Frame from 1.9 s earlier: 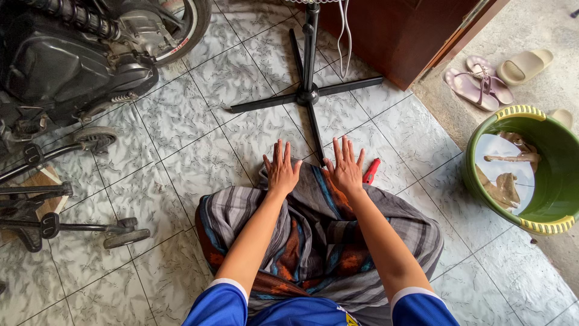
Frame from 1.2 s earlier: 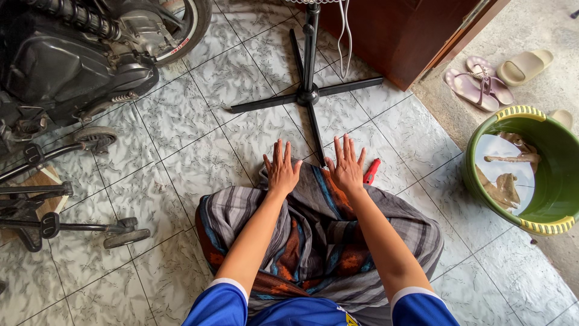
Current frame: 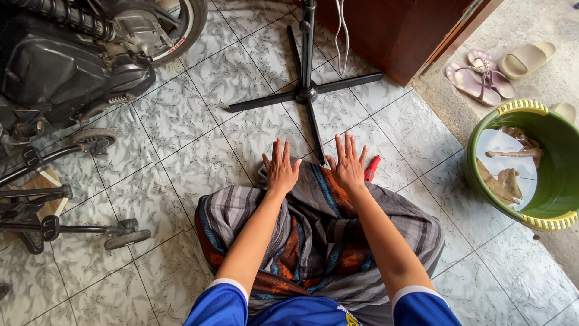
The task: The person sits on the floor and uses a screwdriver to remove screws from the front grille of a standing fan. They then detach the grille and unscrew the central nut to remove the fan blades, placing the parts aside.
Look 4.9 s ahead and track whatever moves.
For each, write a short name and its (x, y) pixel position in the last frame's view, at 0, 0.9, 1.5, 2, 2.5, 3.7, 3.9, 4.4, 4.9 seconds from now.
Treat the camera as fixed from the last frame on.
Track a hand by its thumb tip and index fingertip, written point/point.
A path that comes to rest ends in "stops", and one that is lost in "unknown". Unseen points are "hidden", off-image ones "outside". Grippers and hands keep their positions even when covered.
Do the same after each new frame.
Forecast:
red-handled screwdriver: (371, 169) (370, 164) (341, 181) (336, 182) (348, 168) (328, 176) (330, 180) (357, 191) (359, 191)
left hand: (300, 159)/(286, 140) (336, 189)/(341, 185) (330, 216)/(325, 209) (318, 199)/(313, 193) (328, 163)/(330, 154) (267, 139)/(277, 142) (269, 141)/(279, 145) (328, 173)/(327, 160) (339, 179)/(333, 174)
right hand: (328, 156)/(339, 135) (367, 167)/(368, 168) (336, 188)/(338, 181) (338, 183)/(339, 180) (344, 175)/(347, 165) (323, 184)/(324, 156) (323, 187)/(322, 157) (352, 193)/(349, 160) (356, 184)/(353, 166)

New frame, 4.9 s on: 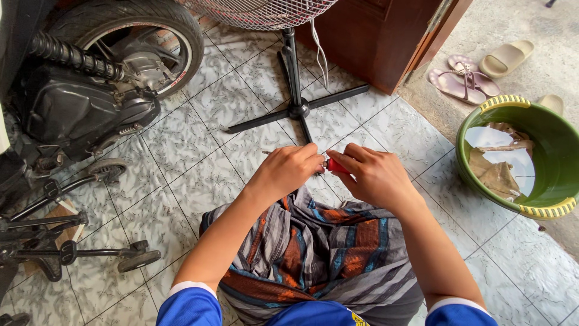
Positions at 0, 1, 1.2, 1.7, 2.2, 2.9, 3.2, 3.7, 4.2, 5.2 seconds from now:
red-handled screwdriver: (332, 165) (344, 152) (346, 149) (332, 163) (354, 136) (277, 120) (270, 100) (285, 63) (244, 74) (241, 57)
left hand: (322, 170)/(316, 166) (329, 169)/(346, 155) (310, 145)/(308, 130) (318, 139)/(325, 144) (274, 102)/(284, 100) (258, 85)/(268, 76) (278, 68)/(282, 57) (280, 58)/(284, 53) (281, 51)/(287, 47) (275, 48)/(278, 45)
right hand: (335, 170)/(330, 154) (339, 167)/(345, 129) (341, 158)/(344, 133) (331, 173)/(328, 153) (351, 147)/(348, 132) (277, 118)/(279, 109) (270, 98)/(272, 90) (277, 84)/(279, 72) (270, 74)/(277, 58) (264, 70)/(273, 55)

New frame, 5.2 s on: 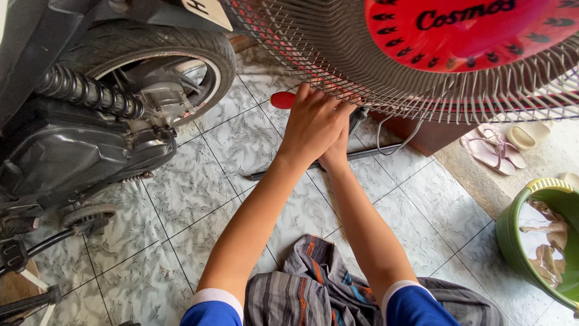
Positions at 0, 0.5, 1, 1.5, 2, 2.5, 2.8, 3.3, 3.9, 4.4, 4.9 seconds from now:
red-handled screwdriver: (289, 101) (290, 93) (310, 101) (305, 99) (300, 100) (297, 101) (299, 103) (300, 100) (295, 94) stops
left hand: (342, 107)/(348, 103) (350, 111)/(361, 95) (294, 114)/(284, 84) (290, 102)/(285, 89) (286, 105)/(274, 86) (284, 104)/(268, 84) (285, 99)/(275, 90) (286, 101)/(274, 87) (286, 95)/(268, 75) (277, 88)/(266, 73) (278, 96)/(260, 70)
right hand: (313, 119)/(327, 100) (307, 117)/(319, 102) (323, 113)/(329, 100) (372, 114)/(373, 99) (396, 113)/(388, 113) (397, 115)/(393, 111) (398, 115)/(393, 112) (395, 116)/(392, 112) (395, 117)/(393, 113) (396, 118)/(397, 114) (395, 114)/(393, 111)

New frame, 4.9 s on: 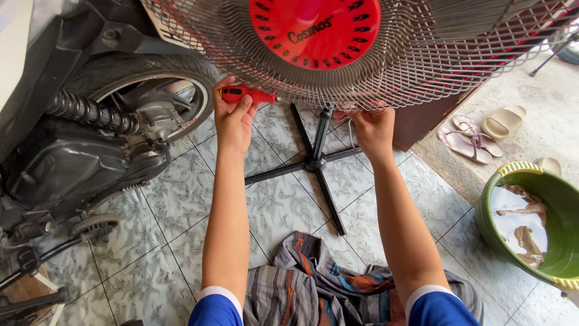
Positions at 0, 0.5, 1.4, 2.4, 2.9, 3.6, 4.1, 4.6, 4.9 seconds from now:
red-handled screwdriver: (261, 96) (261, 103) (251, 106) (246, 115) (238, 117) (232, 109) (228, 109) (234, 112) (243, 114)
left hand: (249, 98)/(232, 79) (244, 101)/(232, 90) (238, 110)/(217, 98) (247, 123)/(227, 114) (238, 126)/(223, 121) (234, 116)/(222, 112) (231, 117)/(218, 113) (231, 122)/(221, 116) (235, 123)/(226, 114)
right hand: (346, 105)/(344, 102) (344, 106)/(343, 99) (344, 99)/(341, 96) (371, 86)/(369, 84) (385, 85)/(380, 87) (388, 69)/(378, 79) (383, 69)/(372, 77) (364, 74)/(364, 75) (354, 82)/(351, 67)

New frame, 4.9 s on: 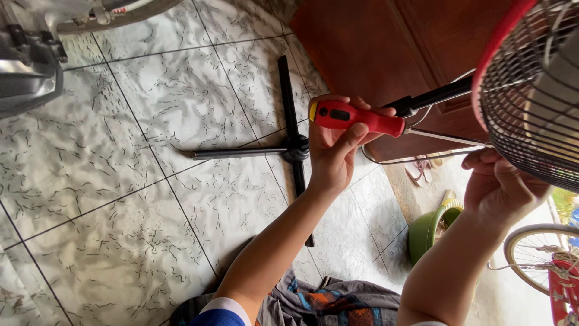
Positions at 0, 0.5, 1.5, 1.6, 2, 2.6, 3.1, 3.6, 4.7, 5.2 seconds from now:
red-handled screwdriver: (380, 123) (372, 126) (365, 122) (364, 121) (366, 119) (370, 100) (356, 102) (336, 77) (337, 64) (352, 83)
left hand: (361, 127)/(348, 101) (352, 129)/(341, 106) (347, 123)/(336, 102) (346, 122)/(334, 101) (348, 120)/(335, 96) (359, 105)/(348, 72) (337, 100)/(349, 78) (338, 83)/(342, 56) (340, 77)/(344, 43) (350, 77)/(343, 61)
right hand: (500, 158)/(516, 144) (492, 153)/(497, 146) (479, 149)/(484, 144) (478, 148)/(483, 144) (475, 146)/(480, 141) (459, 148)/(469, 137) (438, 151)/(449, 139) (427, 146)/(436, 140) (432, 148)/(434, 147) (430, 146)/(434, 145)

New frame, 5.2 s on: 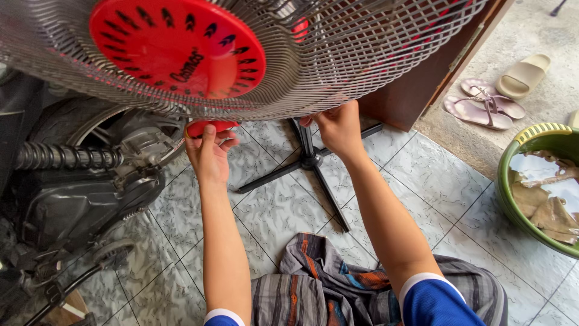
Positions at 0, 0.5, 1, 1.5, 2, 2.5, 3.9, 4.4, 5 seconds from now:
left hand: (211, 128)/(205, 122) (217, 129)/(195, 110) (215, 134)/(200, 117) (204, 123)/(205, 127) (201, 134)/(191, 113) (188, 123)/(197, 118) (191, 121)/(204, 123) (191, 121)/(201, 123) (203, 130)/(201, 119)

